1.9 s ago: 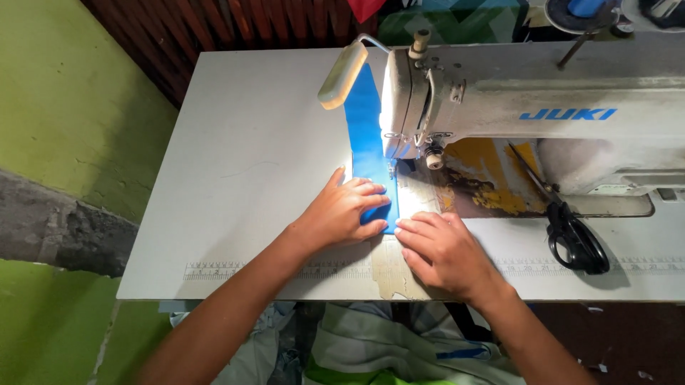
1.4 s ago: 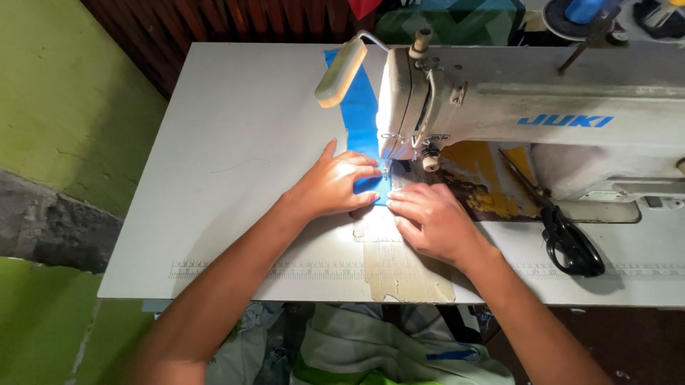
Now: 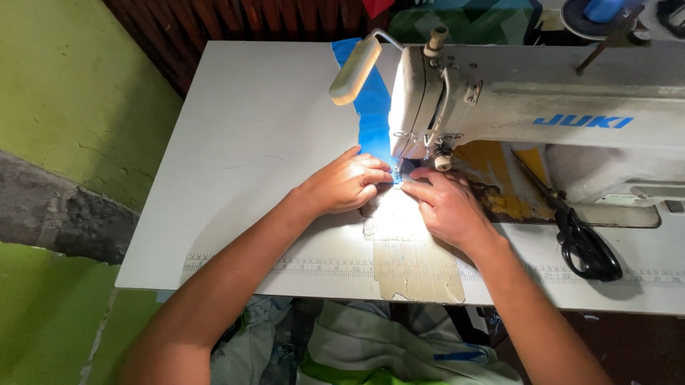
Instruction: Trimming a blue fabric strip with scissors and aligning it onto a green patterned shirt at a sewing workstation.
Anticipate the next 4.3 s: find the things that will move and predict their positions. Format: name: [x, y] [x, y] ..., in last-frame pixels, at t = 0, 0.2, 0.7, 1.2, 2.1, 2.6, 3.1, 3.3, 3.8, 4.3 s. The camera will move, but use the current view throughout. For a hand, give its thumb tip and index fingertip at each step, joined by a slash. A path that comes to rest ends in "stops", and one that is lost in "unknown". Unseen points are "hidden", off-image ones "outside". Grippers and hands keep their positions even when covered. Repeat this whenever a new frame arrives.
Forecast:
blue fabric strip: [372, 110] [373, 110] [374, 108] [337, 125] [314, 176] [316, 176] [313, 173] [314, 172] [312, 168] [312, 159]
left hand: [370, 184]/[391, 183] [370, 178]/[391, 177] [369, 176]/[390, 172] [354, 174]/[349, 169] [378, 216]/[402, 202] [375, 221]/[401, 208] [392, 204]/[393, 195] [392, 207]/[395, 196] [392, 202]/[394, 190] [390, 189]/[392, 177]
right hand: [426, 200]/[403, 187] [439, 206]/[417, 194] [556, 209]/[551, 195] [514, 249]/[509, 230] [435, 207]/[421, 198] [419, 201]/[403, 194] [418, 225]/[408, 217] [419, 228]/[408, 219] [421, 219]/[406, 212] [420, 205]/[402, 196]

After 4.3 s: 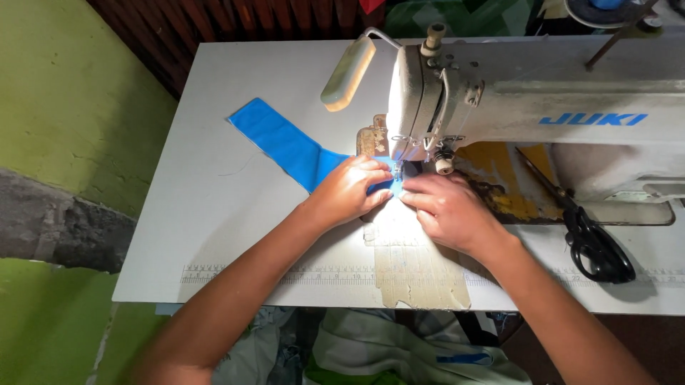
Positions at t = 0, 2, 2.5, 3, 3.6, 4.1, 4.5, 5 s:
blue fabric strip: [308, 164] [306, 143] [308, 142] [303, 152] [302, 153] [351, 268] [373, 294] [371, 283]
left hand: [389, 192]/[392, 180] [374, 174]/[389, 174] [375, 172]/[390, 171] [246, 194]/[256, 168] [275, 165]/[276, 139] [343, 359]/[327, 337] [374, 224]/[378, 194] [370, 224]/[373, 183]

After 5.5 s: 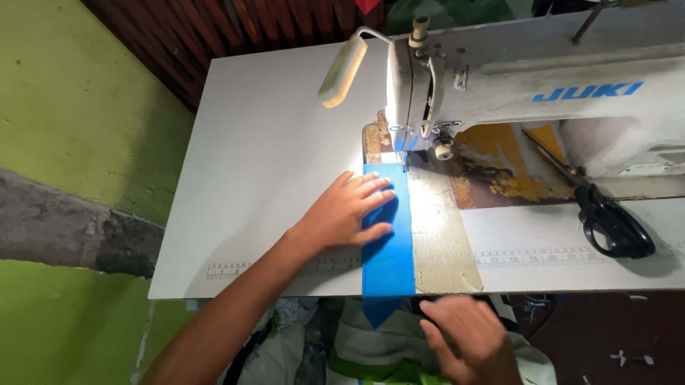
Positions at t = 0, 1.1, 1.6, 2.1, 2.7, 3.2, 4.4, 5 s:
blue fabric strip: [389, 255] [386, 233] [385, 222] [386, 208] [383, 200] [384, 205] [379, 147] [376, 145]
left hand: [391, 231]/[396, 195] [389, 237]/[398, 191] [390, 206]/[395, 167] [387, 178]/[391, 147] [390, 270]/[395, 227] [389, 288]/[400, 240] [388, 212]/[395, 180] [399, 235]/[401, 203]
right hand: [421, 325]/[420, 306] [410, 285]/[403, 265] [408, 254]/[403, 235] [409, 222]/[403, 206] [415, 314]/[405, 280] [412, 319]/[404, 289] [411, 235]/[406, 216] [415, 257]/[407, 240]

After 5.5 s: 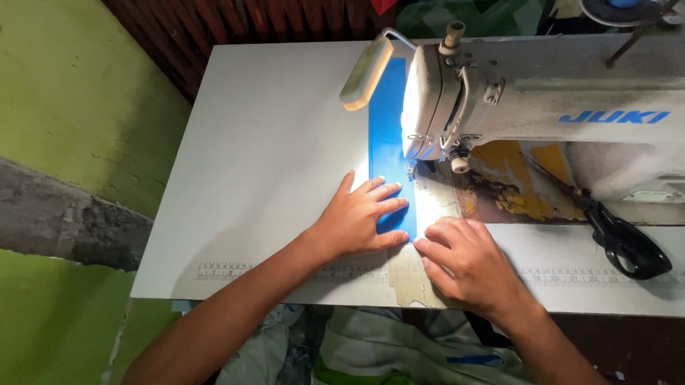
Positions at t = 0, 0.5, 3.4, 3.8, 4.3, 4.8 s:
blue fabric strip: [387, 145] [385, 122] [254, 159] [244, 185] [238, 205] [240, 209]
black-handled scissors: [596, 214] [596, 214] [596, 214] [595, 205] [439, 279] [353, 263]
left hand: [408, 236]/[406, 202] [403, 207]/[403, 178] [305, 168]/[282, 149] [325, 200]/[321, 176] [324, 213]/[315, 195] [332, 214]/[316, 200]
right hand: [425, 260]/[420, 250] [422, 227]/[420, 218] [652, 226]/[650, 202] [624, 235]/[634, 200] [510, 299]/[469, 267] [382, 275]/[377, 244]

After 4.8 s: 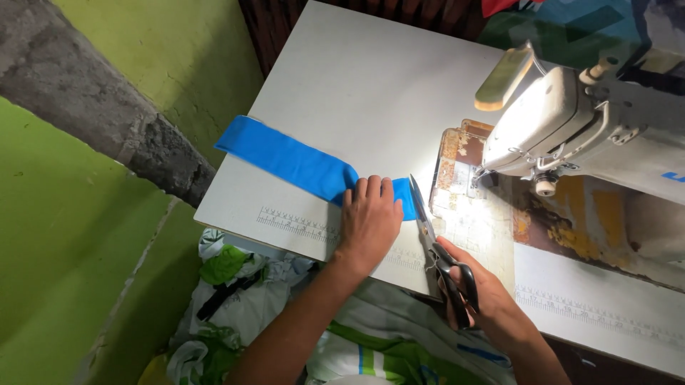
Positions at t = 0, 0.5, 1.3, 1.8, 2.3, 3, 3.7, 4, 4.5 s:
blue fabric strip: [315, 170] [349, 176] [407, 198] [411, 222] [461, 301] [487, 295] [492, 314] [498, 320] [488, 321]
black-handled scissors: [435, 252] [517, 287] [630, 275] stops
left hand: [400, 200]/[388, 182] [422, 238]/[435, 214] [388, 118]/[380, 90] [356, 122]/[351, 121] [473, 228]/[482, 220] [488, 258]/[509, 240] [488, 290]/[516, 279] [484, 298]/[511, 278] [483, 303]/[499, 292]
right hand: [451, 270]/[438, 239] [521, 311]/[528, 272] [435, 327]/[443, 278] [466, 323]/[466, 308] [539, 357]/[541, 339] [513, 272]/[531, 239] [523, 298]/[522, 280] [527, 300]/[527, 284] [519, 306]/[519, 293]

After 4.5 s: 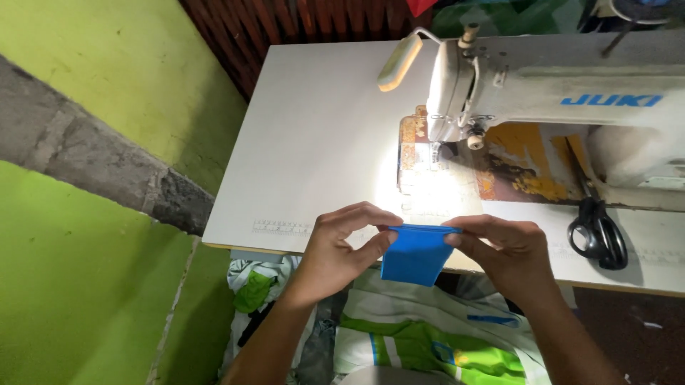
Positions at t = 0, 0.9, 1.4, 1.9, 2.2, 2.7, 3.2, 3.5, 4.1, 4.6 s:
blue fabric strip: [415, 255] [419, 245] [405, 234] [420, 236] [420, 234] [419, 232] [424, 234] [411, 230] [408, 226] [411, 224]
black-handled scissors: [591, 203] [591, 203] [591, 203] [591, 203] [591, 203] [591, 203] [591, 203] [591, 203] [594, 210] [537, 321]
left hand: [396, 236]/[402, 223] [411, 214]/[413, 208] [355, 191]/[357, 194] [370, 206]/[367, 203] [370, 205]/[368, 209] [366, 201]/[366, 206] [383, 201]/[385, 200] [466, 248]/[467, 245] [461, 247]/[467, 238] [460, 249]/[468, 231]
right hand: [450, 241]/[449, 230] [459, 309]/[445, 277] [464, 259]/[473, 275] [472, 245]/[475, 230] [473, 252]/[477, 240] [470, 256]/[476, 239] [469, 258]/[477, 244] [470, 262]/[475, 243] [590, 240]/[609, 209] [564, 378]/[545, 324]

